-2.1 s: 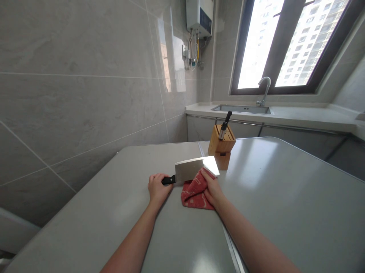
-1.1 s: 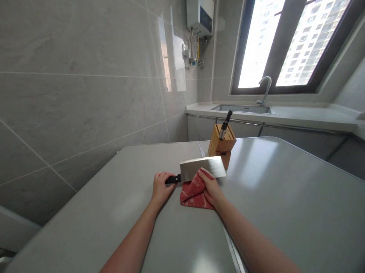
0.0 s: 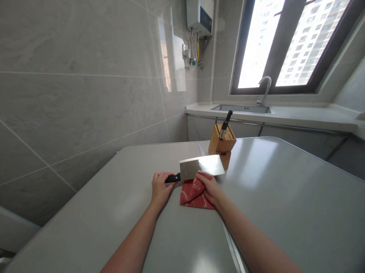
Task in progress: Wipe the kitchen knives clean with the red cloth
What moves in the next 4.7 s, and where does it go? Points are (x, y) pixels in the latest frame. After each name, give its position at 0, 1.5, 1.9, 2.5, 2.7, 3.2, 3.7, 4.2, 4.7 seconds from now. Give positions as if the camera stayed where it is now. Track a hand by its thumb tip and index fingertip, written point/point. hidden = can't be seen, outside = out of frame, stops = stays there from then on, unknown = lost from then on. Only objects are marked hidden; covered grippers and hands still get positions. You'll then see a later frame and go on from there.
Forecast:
right hand: (198, 174)/(198, 170) (202, 171)/(203, 171) (204, 169)/(205, 169) (200, 172)/(201, 172) (201, 172)/(201, 170) (204, 169)/(204, 170) stops

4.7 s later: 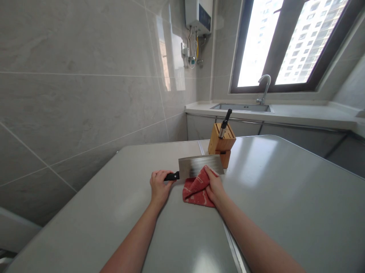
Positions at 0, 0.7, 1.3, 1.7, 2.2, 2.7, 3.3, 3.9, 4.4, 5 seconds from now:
right hand: (205, 167)/(207, 168) (207, 167)/(208, 166) (212, 164)/(215, 164) (216, 163)/(220, 162) (215, 163)/(217, 166) (212, 164)/(214, 165) (207, 166)/(208, 166) (202, 169)/(201, 168) (204, 168)/(204, 167) (214, 164)/(216, 161)

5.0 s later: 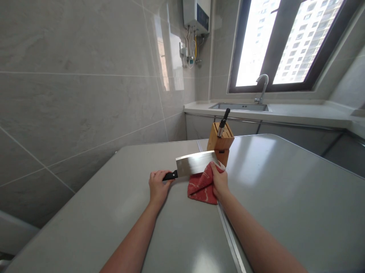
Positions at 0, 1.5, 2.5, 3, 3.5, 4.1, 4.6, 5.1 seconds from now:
red patterned cloth: (203, 186) hidden (200, 186) (200, 186) (200, 186) (198, 188) (198, 190) (196, 193)
left hand: (174, 178)/(172, 173) (174, 179)/(172, 173) (175, 179)/(173, 173) (176, 181)/(174, 174) (176, 182)/(174, 175) (180, 185)/(176, 180) (185, 190)/(178, 186) (186, 190)/(179, 186)

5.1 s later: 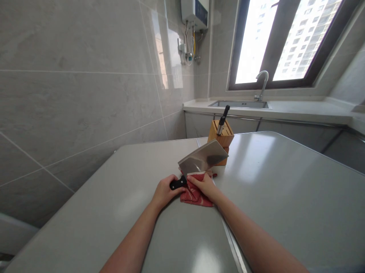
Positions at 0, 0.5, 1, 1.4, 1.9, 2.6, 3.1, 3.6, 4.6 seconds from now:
left hand: (186, 189)/(178, 185) (185, 187)/(180, 186) (185, 187)/(181, 187) (184, 186)/(179, 187) (180, 185)/(179, 185) (184, 186)/(183, 185) (186, 189)/(185, 187) (187, 189)/(186, 187) (183, 184)/(180, 186)

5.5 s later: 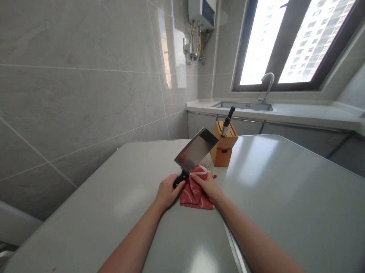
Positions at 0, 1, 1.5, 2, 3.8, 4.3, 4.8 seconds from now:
steel cleaver with black handle: (194, 153) (205, 160) (204, 159) (203, 158) (205, 159) (205, 159) (201, 157)
left hand: (184, 181)/(181, 185) (190, 189)/(188, 185) (189, 188)/(188, 185) (188, 187)/(186, 185) (189, 188)/(188, 185) (189, 188)/(187, 185) (187, 185)/(184, 185)

